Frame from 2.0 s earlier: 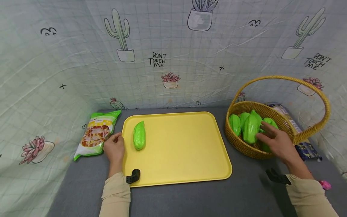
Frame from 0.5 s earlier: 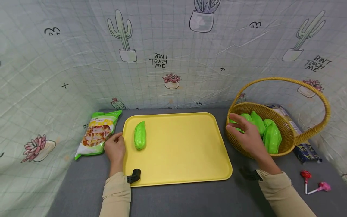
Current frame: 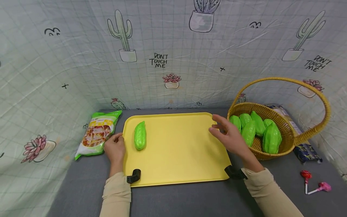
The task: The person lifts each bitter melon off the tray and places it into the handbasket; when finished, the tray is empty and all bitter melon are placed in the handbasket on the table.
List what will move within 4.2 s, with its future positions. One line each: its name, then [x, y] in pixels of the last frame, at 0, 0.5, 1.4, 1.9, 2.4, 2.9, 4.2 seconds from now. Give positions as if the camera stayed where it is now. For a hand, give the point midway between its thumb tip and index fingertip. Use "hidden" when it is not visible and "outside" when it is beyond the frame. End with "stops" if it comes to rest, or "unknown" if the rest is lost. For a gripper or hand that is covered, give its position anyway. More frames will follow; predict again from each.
right hand: [210, 122] [191, 124] [168, 123] [156, 126] [144, 129] [136, 130] [132, 133]

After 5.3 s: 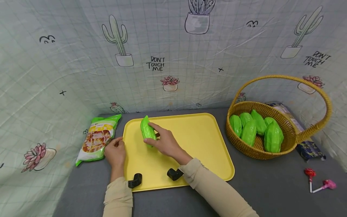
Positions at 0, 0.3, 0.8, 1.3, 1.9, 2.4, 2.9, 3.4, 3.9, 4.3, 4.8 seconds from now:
green bitter melon: [148, 131] [155, 130] [165, 129] [176, 127] [199, 124] [212, 124] [225, 123] [237, 122] [249, 123] [254, 123] [264, 125]
right hand: [144, 132] [152, 131] [162, 130] [174, 128] [199, 125] [212, 124] [225, 124] [239, 122] [251, 121] [257, 121] [266, 123]

